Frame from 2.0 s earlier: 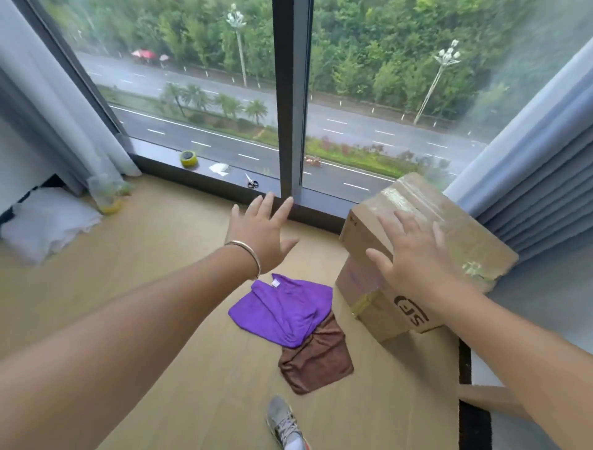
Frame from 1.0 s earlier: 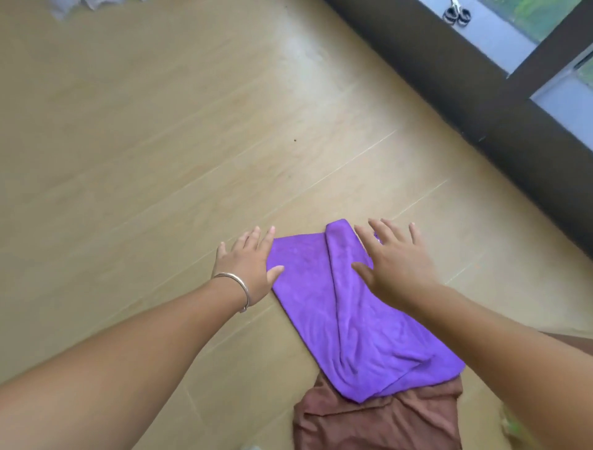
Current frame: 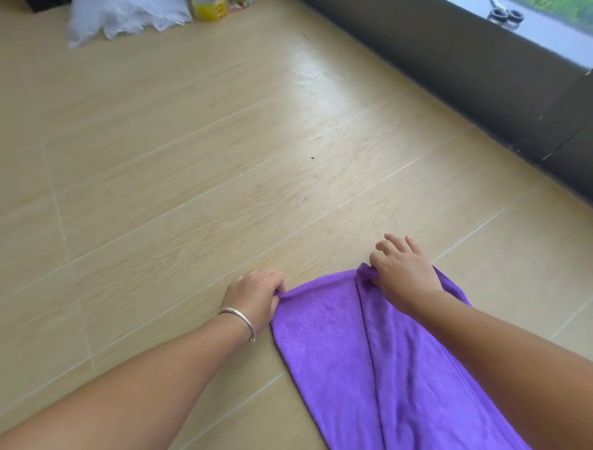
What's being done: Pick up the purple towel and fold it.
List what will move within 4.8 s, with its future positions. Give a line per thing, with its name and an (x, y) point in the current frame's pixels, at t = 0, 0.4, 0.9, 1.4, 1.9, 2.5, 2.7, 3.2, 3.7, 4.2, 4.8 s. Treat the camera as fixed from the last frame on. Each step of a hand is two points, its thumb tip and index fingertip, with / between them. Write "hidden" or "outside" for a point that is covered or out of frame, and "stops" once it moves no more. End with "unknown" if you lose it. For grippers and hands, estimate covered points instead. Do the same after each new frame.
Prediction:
purple towel: (380, 371) (417, 413) hidden hidden hidden hidden hidden outside outside outside outside
left hand: (273, 292)/(280, 291) (248, 291)/(247, 294) unknown
right hand: (374, 272)/(373, 263) (445, 251)/(427, 263) unknown

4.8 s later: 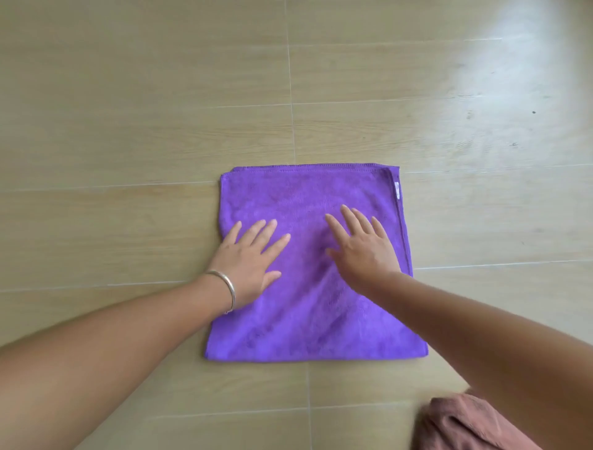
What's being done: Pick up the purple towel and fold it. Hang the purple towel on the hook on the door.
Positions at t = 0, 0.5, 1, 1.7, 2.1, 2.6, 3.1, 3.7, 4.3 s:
left hand: (281, 269)/(285, 229) (261, 356)/(269, 308) (235, 346)/(249, 347) unknown
right hand: (327, 246)/(331, 211) (359, 358)/(347, 312) (395, 355)/(371, 330) unknown

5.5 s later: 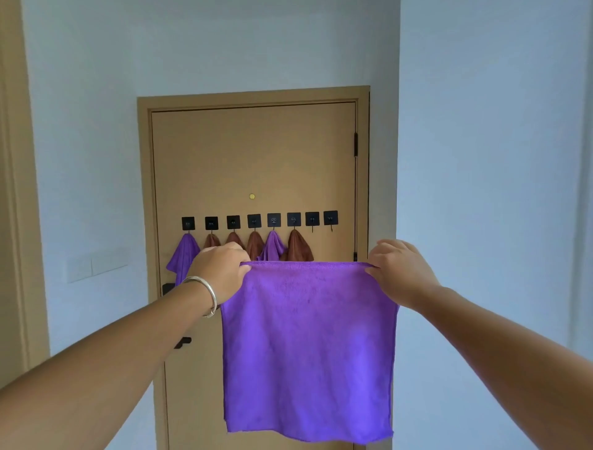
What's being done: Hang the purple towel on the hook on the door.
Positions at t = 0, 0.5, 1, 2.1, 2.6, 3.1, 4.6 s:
purple towel: (309, 350) (296, 288) (304, 265) (314, 254) (323, 251) (315, 255) (307, 252)
left hand: (247, 259)/(248, 264) (263, 238)/(264, 243) (278, 230)/(281, 232) (301, 233)/(306, 232) (310, 241)/(309, 241) (310, 234)/(317, 234) (360, 268)/(370, 249)
right hand: (367, 262)/(369, 267) (340, 240)/(344, 242) (340, 228)/(343, 230) (337, 225)/(338, 226) (329, 227)/(330, 227) (327, 240)/(328, 240) (364, 272)/(377, 257)

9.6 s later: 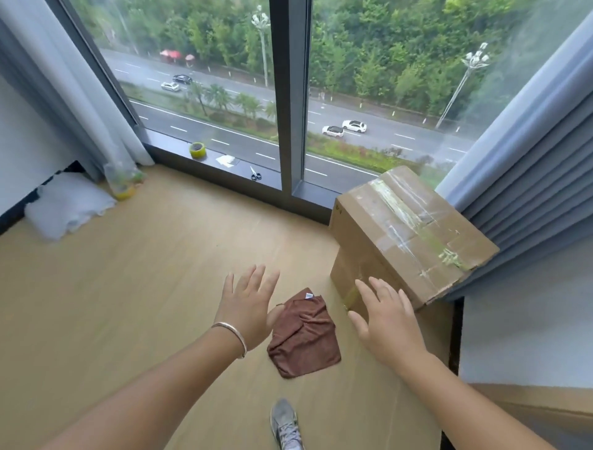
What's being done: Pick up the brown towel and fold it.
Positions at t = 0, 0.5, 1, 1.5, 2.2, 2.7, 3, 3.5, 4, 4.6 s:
brown towel: (304, 336) (304, 336) (304, 336) (304, 336) (305, 336) (287, 299) (252, 283) (152, 280) (181, 338) (240, 378)
left hand: (283, 301)/(275, 266) (288, 316)/(283, 297) (306, 322)/(305, 307) (319, 302)/(328, 296) (304, 305)/(311, 304) (252, 299)/(255, 299) (200, 286)/(203, 286) (85, 294)/(83, 299) (149, 395)/(152, 395) (237, 438)/(241, 439)
right hand: (350, 307)/(358, 276) (329, 322)/(335, 306) (329, 346)/(339, 336) (328, 353)/(339, 348) (330, 346)/(333, 349) (322, 309)/(322, 308) (281, 261)/(283, 265) (186, 238)/(191, 239) (224, 308)/(225, 305) (291, 359)/(289, 354)

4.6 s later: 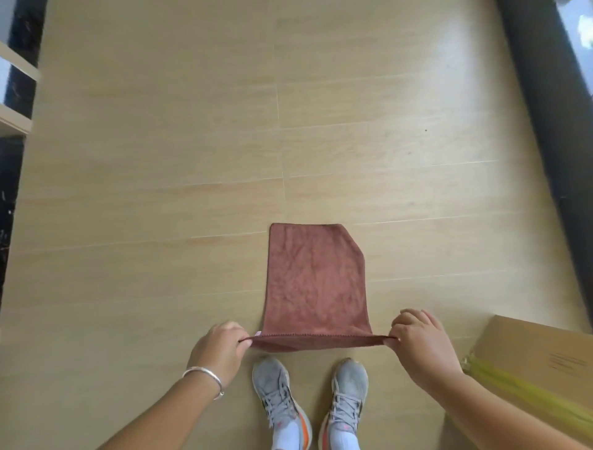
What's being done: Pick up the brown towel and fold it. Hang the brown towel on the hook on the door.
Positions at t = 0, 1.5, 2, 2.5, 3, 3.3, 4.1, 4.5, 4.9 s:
brown towel: (315, 289) (316, 266) (318, 245) (316, 232) (312, 176) hidden hidden hidden hidden
left hand: (249, 334)/(250, 338) (304, 255)/(307, 232) (285, 296)/(289, 272) (277, 263)/(283, 247) (187, 156)/(199, 119) unknown
right hand: (387, 361)/(395, 356) (333, 251)/(335, 231) (345, 295)/(338, 277) (354, 259)/(346, 252) (415, 128)/(426, 125) unknown

